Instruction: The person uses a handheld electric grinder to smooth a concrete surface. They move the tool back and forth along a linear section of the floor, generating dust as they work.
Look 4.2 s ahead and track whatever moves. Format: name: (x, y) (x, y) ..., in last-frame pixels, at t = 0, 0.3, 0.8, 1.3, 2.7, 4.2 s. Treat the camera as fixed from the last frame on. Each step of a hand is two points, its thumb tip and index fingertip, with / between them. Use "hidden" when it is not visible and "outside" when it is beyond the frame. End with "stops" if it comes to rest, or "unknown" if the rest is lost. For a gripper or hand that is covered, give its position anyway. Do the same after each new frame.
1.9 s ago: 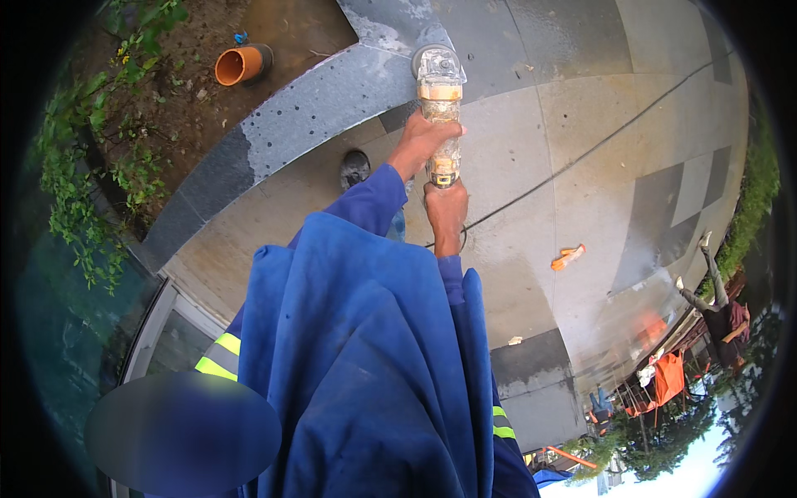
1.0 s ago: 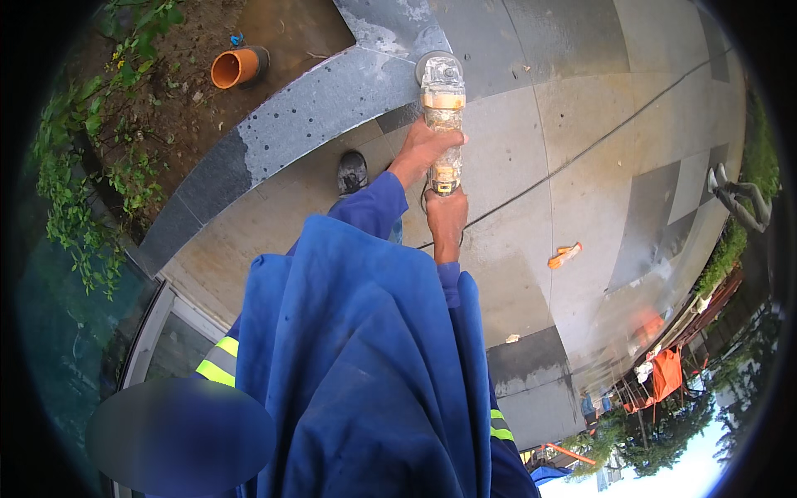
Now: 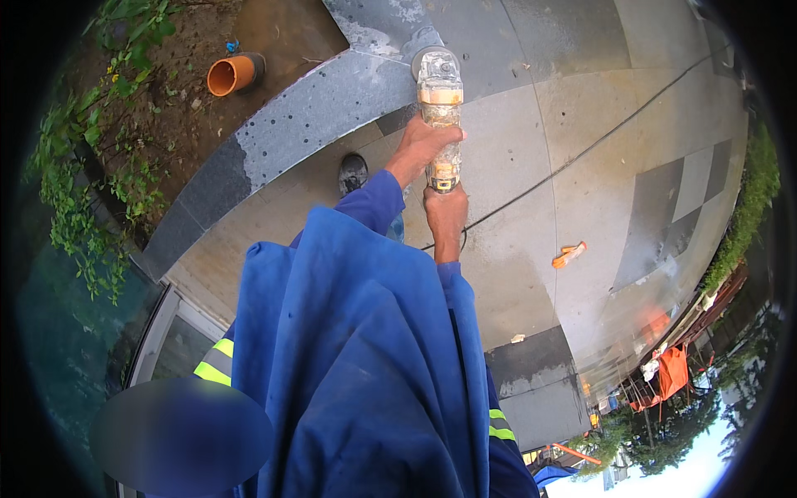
dusty orange angle grinder: (441, 117) (448, 96) (449, 101) (441, 103) (406, 128) (420, 132)
left hand: (465, 134)/(454, 115) (470, 113)/(458, 97) (471, 121)/(460, 102) (463, 120)/(453, 104) (429, 146)/(421, 130) (441, 152)/(432, 130)
right hand: (431, 188)/(442, 181) (436, 172)/(448, 166) (436, 176)/(449, 171) (429, 178)/(443, 173) (402, 201)/(416, 193) (402, 202)/(415, 195)

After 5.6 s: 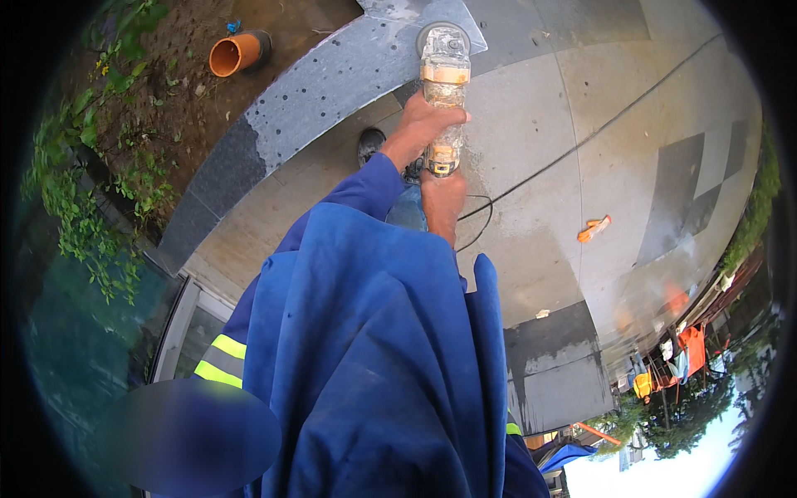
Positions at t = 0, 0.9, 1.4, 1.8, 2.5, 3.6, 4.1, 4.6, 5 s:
dusty orange angle grinder: (445, 97) (445, 106) (430, 105) (433, 102) (448, 118) (462, 111) (465, 115) (450, 110) (456, 107)
left hand: (466, 116)/(457, 96) (465, 129)/(456, 105) (454, 129)/(446, 106) (456, 126)/(447, 103) (469, 142)/(461, 117) (482, 136)/(473, 112) (486, 139)/(476, 114) (472, 132)/(461, 109) (481, 131)/(465, 108)
right hand: (424, 173)/(439, 165) (411, 176)/(422, 170) (401, 177)/(413, 171) (403, 176)/(413, 171) (412, 185)/(421, 181) (423, 181)/(431, 176) (427, 182)/(435, 177) (421, 182)/(430, 176) (423, 178)/(433, 171)

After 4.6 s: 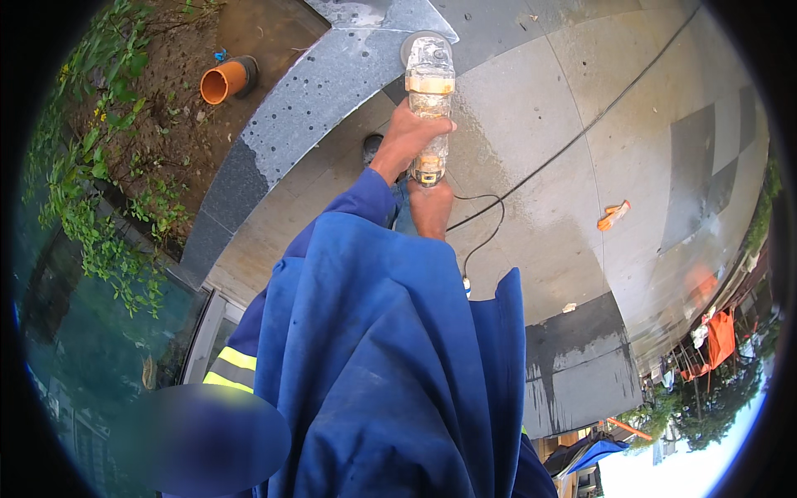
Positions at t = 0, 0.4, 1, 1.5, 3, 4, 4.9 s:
dusty orange angle grinder: (430, 107) (435, 103) (418, 109) (406, 113) (412, 110) (402, 101) (413, 106)
left hand: (452, 126)/(440, 104) (460, 123)/(444, 102) (448, 127)/(436, 108) (432, 130)/(420, 110) (431, 126)/(421, 102) (420, 122)/(415, 101) (435, 127)/(428, 106)
right hand: (413, 182)/(423, 175) (414, 178)/(426, 170) (413, 186)/(423, 176) (402, 191)/(417, 180) (397, 186)/(407, 179) (382, 178)/(392, 174) (389, 181)/(400, 176)

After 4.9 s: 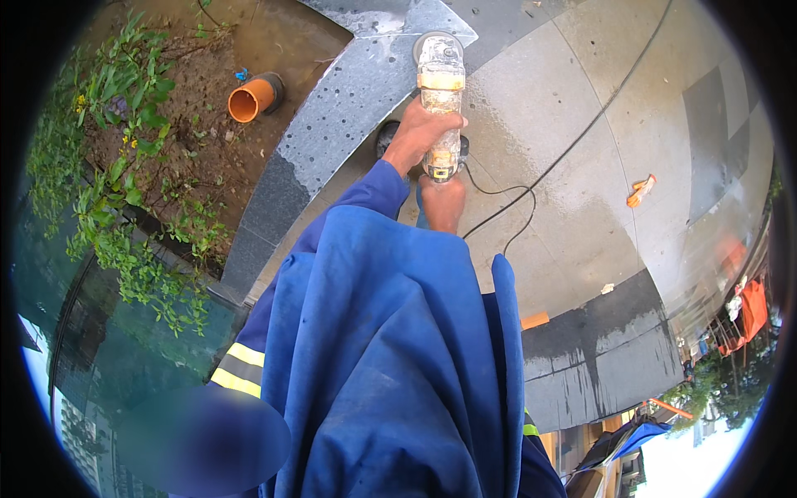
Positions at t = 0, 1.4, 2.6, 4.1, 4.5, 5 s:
dusty orange angle grinder: (441, 105) (426, 102) (398, 111) (437, 102) (410, 103) (420, 97)
left hand: (466, 123)/(456, 103) (446, 120)/(437, 102) (415, 125)/(407, 103) (462, 120)/(451, 99) (434, 119)/(424, 102) (440, 114)/(432, 104)
right hand: (427, 179)/(437, 174) (414, 176)/(423, 168) (389, 183)/(406, 174) (422, 174)/(435, 169) (405, 177)/(418, 169) (419, 168)/(432, 163)

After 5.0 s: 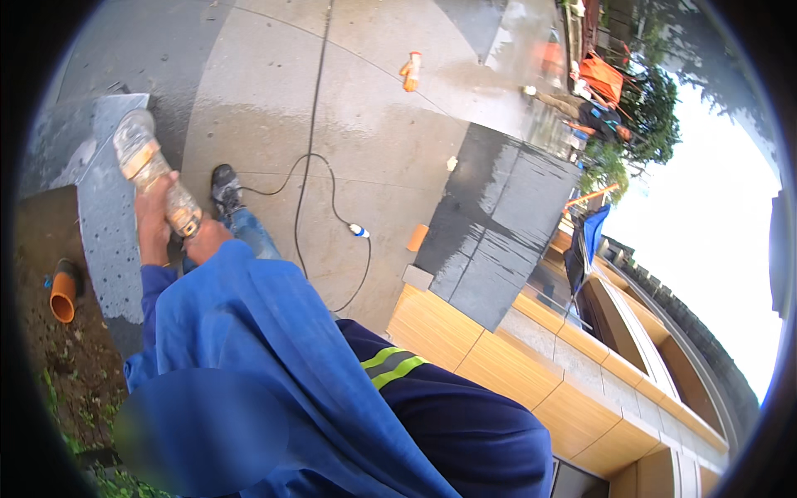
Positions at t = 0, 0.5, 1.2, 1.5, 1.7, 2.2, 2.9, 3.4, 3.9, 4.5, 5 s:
dusty orange angle grinder: (156, 174) (160, 178) (165, 171) (148, 185) (160, 172) (151, 187) (162, 176) (180, 154) (170, 164) (175, 163) (149, 193)
left hand: (172, 176)/(166, 171) (177, 180)/(169, 172) (180, 177)/(168, 163) (166, 186)/(156, 173) (178, 175)/(167, 163) (167, 189)/(157, 176) (178, 181)/(166, 167) (196, 160)/(184, 148) (188, 168)/(177, 157) (193, 166)/(180, 154) (165, 191)/(154, 182)
right hand: (197, 227)/(205, 214) (200, 238)/(208, 226) (195, 240)/(200, 227) (184, 246)/(191, 232) (190, 239)/(196, 225) (188, 249)/(193, 232) (194, 243)/(198, 229) (206, 227)/(210, 215) (199, 234)/(204, 220) (207, 230)/(212, 218) (190, 247)/(195, 237)

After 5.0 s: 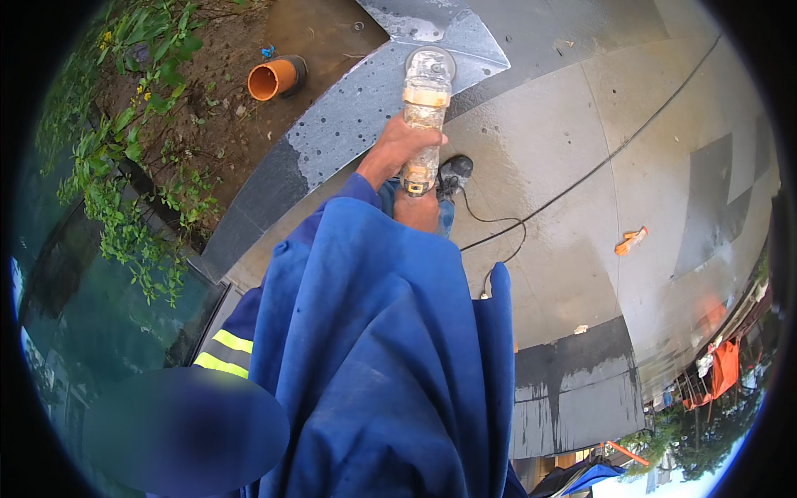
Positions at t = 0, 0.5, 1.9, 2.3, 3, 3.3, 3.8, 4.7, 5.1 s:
dusty orange angle grinder: (423, 120) (441, 119) (414, 111) (416, 108) (413, 107) (415, 103) (407, 103) (412, 119) (406, 116)
left hand: (446, 138)/(438, 119) (455, 143)/(448, 121) (427, 128)/(425, 111) (428, 127)/(427, 107) (429, 124)/(428, 105) (432, 123)/(433, 104) (429, 123)/(429, 104) (426, 137)/(424, 116) (422, 135)/(419, 115)

